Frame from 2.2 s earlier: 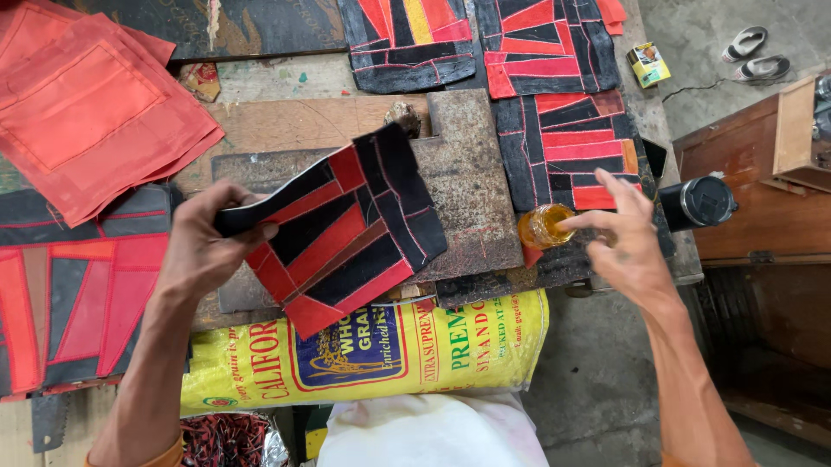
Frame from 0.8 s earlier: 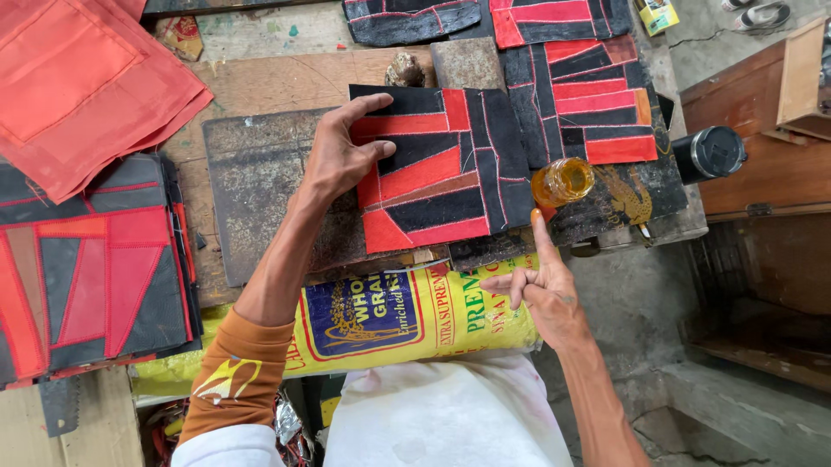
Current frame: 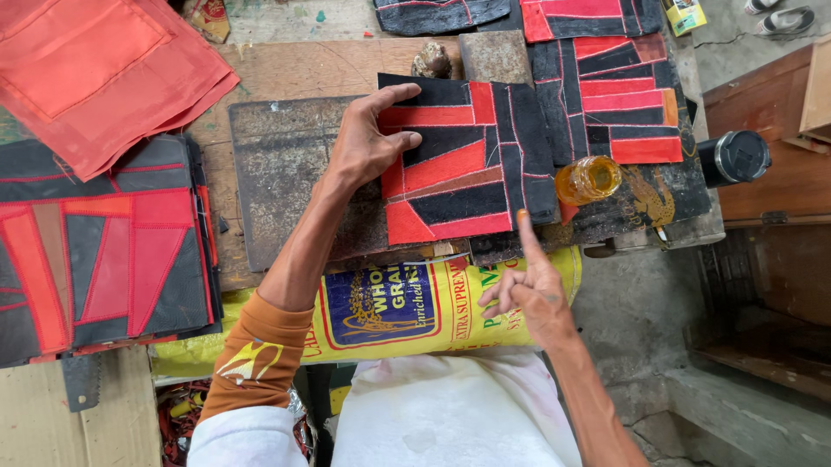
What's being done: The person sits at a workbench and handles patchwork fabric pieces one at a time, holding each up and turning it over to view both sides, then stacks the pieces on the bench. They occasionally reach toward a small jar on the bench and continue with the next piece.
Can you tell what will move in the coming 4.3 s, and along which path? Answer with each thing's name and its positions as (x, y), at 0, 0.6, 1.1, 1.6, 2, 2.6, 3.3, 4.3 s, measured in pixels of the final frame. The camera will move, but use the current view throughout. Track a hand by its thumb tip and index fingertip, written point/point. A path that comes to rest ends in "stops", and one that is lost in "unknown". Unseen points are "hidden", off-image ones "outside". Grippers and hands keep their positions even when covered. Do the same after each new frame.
right hand: (508, 287)/(524, 216) (474, 287)/(472, 213) (453, 291)/(442, 218) (435, 294)/(401, 231) (519, 288)/(525, 217) (500, 297)/(488, 226) (446, 290)/(427, 218) (447, 296)/(420, 226)

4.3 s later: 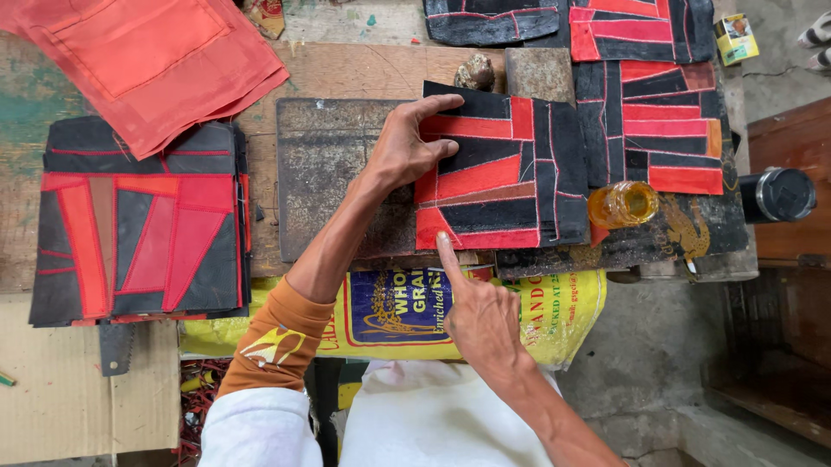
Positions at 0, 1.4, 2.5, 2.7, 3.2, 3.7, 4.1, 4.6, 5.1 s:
red and black patchwork panel: (500, 169) (492, 186) (506, 164) stops
left hand: (454, 147)/(460, 97) (524, 120)/(528, 111) (464, 134)/(471, 106) stops
right hand: (468, 309)/(449, 236) (671, 245)/(648, 202) (556, 316)/(579, 237) (550, 309)/(574, 236) (520, 309)/(541, 238) (466, 311)/(451, 237) (526, 300)/(540, 223) (461, 305)/(439, 230) (529, 310)/(539, 237)

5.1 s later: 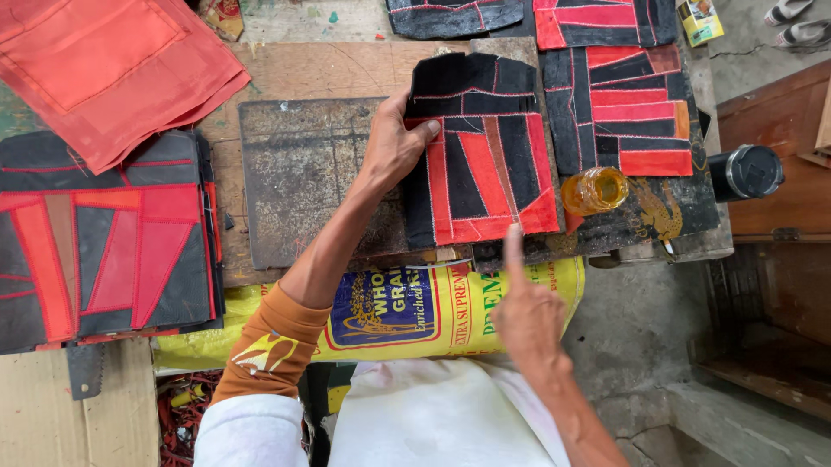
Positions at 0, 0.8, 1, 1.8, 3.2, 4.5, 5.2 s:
right hand: (513, 300)/(518, 226) (537, 276)/(540, 207) (526, 279)/(530, 209) (456, 312)/(429, 240) (525, 301)/(521, 234) (485, 311)/(472, 240) (516, 291)/(480, 239)

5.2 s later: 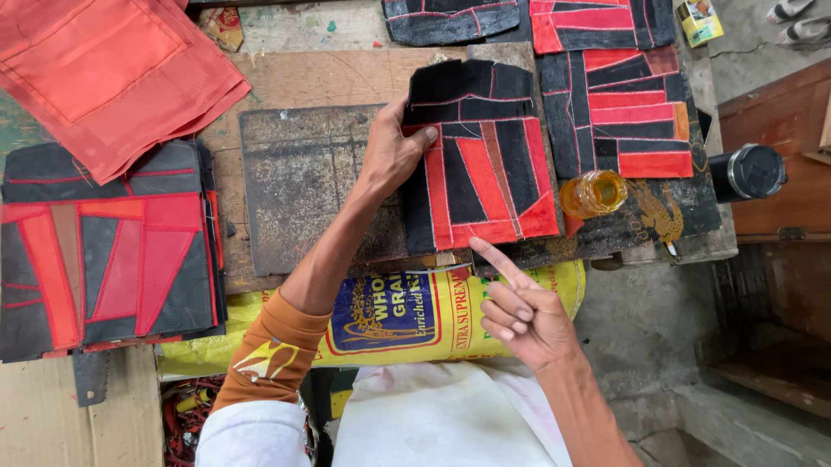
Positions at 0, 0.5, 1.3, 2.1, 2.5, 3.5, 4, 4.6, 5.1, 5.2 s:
red and black patchwork panel: (478, 156) (478, 156) (479, 144) (463, 170) stops
left hand: (434, 132)/(436, 99) (437, 128)/(436, 100) (425, 88)/(466, 58) (396, 179)/(371, 116) (394, 190)/(391, 152) stops
right hand: (515, 295)/(479, 243) (618, 280)/(595, 217) (635, 224)/(607, 195) (699, 248)/(685, 223) (534, 302)/(547, 227) (431, 313)/(411, 242) (498, 293)/(500, 219) (513, 287)/(517, 218) (519, 281)/(515, 219) (530, 285)/(528, 222)

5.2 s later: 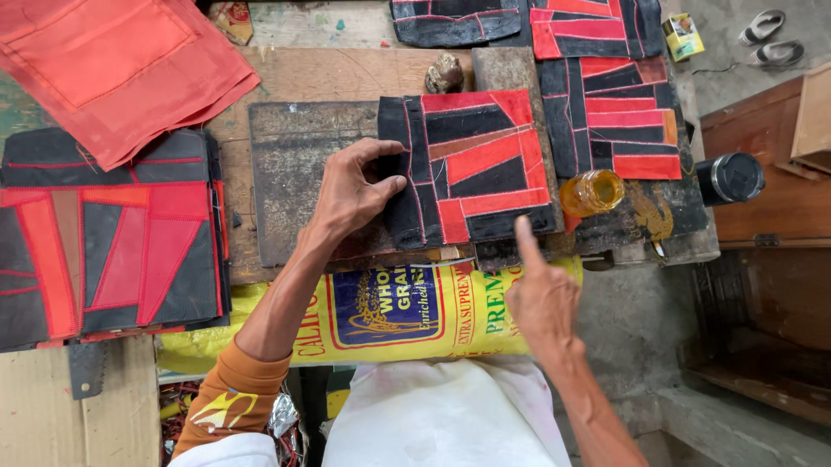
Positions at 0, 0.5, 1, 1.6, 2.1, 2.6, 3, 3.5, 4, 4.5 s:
red and black patchwork panel: (465, 169) (465, 169) (465, 168) (466, 166) (466, 166) (465, 167) (465, 166) (469, 168) (470, 168) (473, 127)
left hand: (400, 183)/(400, 148) (400, 182)/(400, 146) (402, 184)/(401, 148) (402, 182)/(400, 147) (403, 181)/(400, 146) (403, 180)/(401, 145) (401, 181)/(399, 147) (435, 119)/(432, 57) (473, 112)/(476, 96) (435, 88)/(477, 38)
right hand: (531, 280)/(530, 219) (537, 280)/(531, 216) (535, 278)/(539, 208) (439, 302)/(406, 235) (473, 303)/(446, 241) (468, 301)/(442, 236) (458, 300)/(426, 237) (441, 306)/(411, 236) (496, 293)/(449, 243) (619, 224)/(592, 200)

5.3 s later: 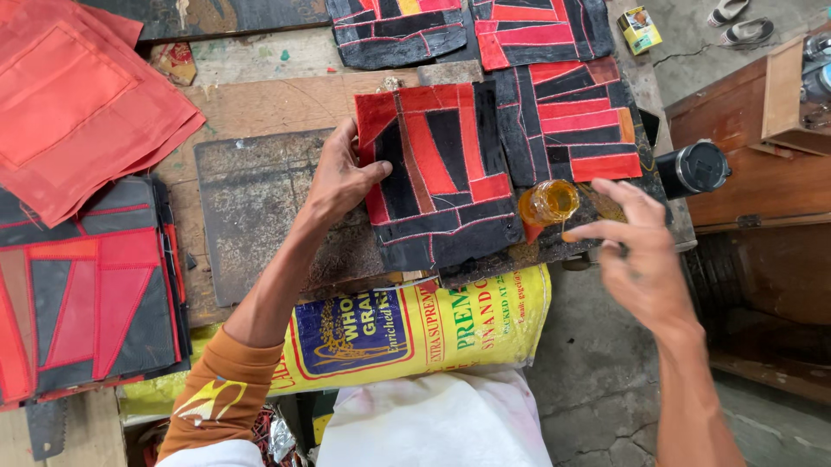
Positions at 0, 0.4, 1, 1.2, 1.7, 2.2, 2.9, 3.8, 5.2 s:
right hand: (612, 248)/(582, 218) (509, 307)/(513, 232) (493, 306)/(498, 233) (469, 315)/(471, 240) (437, 318)/(427, 246) (426, 317)/(408, 254) (423, 329)/(393, 252) (495, 317)/(475, 247) (520, 284)/(509, 221)

